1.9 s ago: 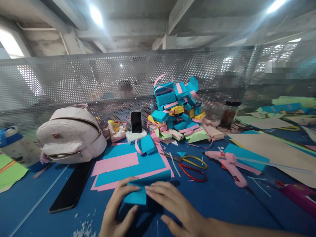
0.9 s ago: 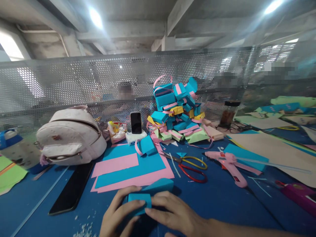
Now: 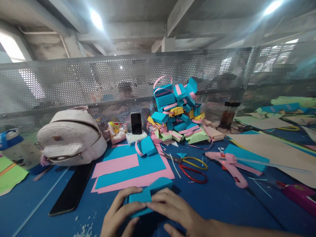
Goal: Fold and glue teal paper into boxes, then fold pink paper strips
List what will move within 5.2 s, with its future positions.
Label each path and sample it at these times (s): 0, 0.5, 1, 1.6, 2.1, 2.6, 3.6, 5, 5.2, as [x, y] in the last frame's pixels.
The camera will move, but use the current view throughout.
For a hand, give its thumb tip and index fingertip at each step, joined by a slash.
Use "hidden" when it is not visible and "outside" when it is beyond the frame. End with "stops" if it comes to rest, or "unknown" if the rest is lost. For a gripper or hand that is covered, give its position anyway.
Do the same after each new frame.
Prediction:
teal folded paper box: [145, 195] [145, 197] [147, 186] [148, 188] [155, 186] [148, 186] [149, 179] [154, 186] [155, 187]
left hand: [136, 216]/[144, 205] [138, 214]/[138, 189] [139, 203]/[139, 182] [128, 196]/[131, 170] [130, 205]/[134, 168] [136, 207]/[130, 168] [138, 200]/[140, 192] [152, 221]/[152, 200] [153, 223]/[152, 200]
right hand: [166, 228]/[147, 204] [167, 227]/[148, 207] [166, 228]/[148, 207] [167, 218]/[147, 205] [171, 222]/[150, 214] [169, 219]/[152, 214] [167, 217]/[148, 204] [161, 212]/[159, 207] [161, 213]/[159, 209]

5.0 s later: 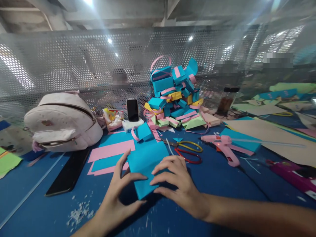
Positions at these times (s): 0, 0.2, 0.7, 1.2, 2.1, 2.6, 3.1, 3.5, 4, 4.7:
left hand: [146, 197]/[146, 179] [146, 198]/[145, 178] [148, 199]/[145, 175] [146, 194]/[144, 173] [144, 188]/[141, 171] [143, 187]/[140, 170] [144, 187]/[130, 153] [145, 189]/[127, 151] [144, 189]/[127, 151] [143, 191]/[129, 152]
right hand: [154, 188]/[152, 184] [153, 188]/[152, 186] [153, 191]/[151, 188] [151, 188]/[151, 187] [150, 182]/[152, 182] [151, 179]/[152, 178] [152, 178]/[156, 179] [151, 181]/[155, 181] [151, 181]/[155, 181] [152, 185]/[154, 184]

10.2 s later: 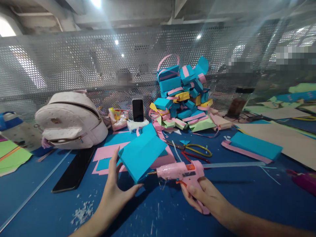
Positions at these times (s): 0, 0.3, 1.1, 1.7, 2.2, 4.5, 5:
teal folded paper box: [142, 156] [141, 156] [139, 155] [140, 157] [136, 153] stops
pink hot glue gun: [188, 176] [188, 174] [188, 170] [188, 171] [187, 171] [252, 157] [252, 157]
left hand: [141, 179]/[119, 148] [139, 179]/[118, 148] [137, 177]/[116, 149] [137, 179]/[116, 150] [135, 172]/[113, 146] [135, 174]/[119, 148] [134, 174]/[124, 153]
right hand: [185, 182]/[190, 201] [185, 179]/[194, 201] [185, 175]/[194, 199] [184, 176]/[191, 196] [184, 176]/[185, 190] [197, 198]/[188, 194] [159, 217]/[142, 184]

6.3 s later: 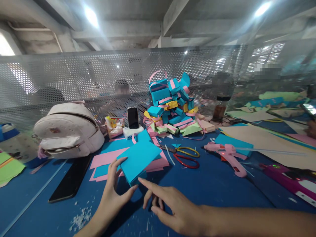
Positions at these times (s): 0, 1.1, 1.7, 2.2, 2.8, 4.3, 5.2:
teal folded paper box: [138, 161] [140, 162] [139, 163] [139, 163] [139, 163] [140, 163] [143, 166]
right hand: [154, 212]/[138, 179] [155, 211]/[138, 180] [155, 210]/[138, 181] [156, 210]/[138, 188] [156, 207]/[142, 202] [155, 211]/[137, 185] [153, 185]/[149, 170]

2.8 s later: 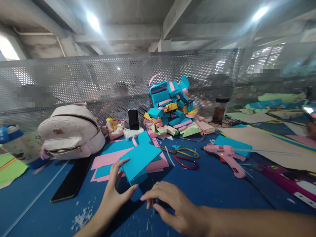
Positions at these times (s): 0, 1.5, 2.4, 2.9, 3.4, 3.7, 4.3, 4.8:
teal folded paper box: [139, 163] [140, 163] [143, 167] [146, 171] stops
left hand: [136, 181]/[129, 161] [136, 183]/[129, 161] [139, 187]/[132, 164] [142, 195]/[134, 167] stops
right hand: [156, 206]/[142, 201] [155, 210]/[138, 185] [153, 184]/[149, 170] [154, 186]/[152, 183] [154, 185]/[153, 183] [155, 184]/[154, 185] stops

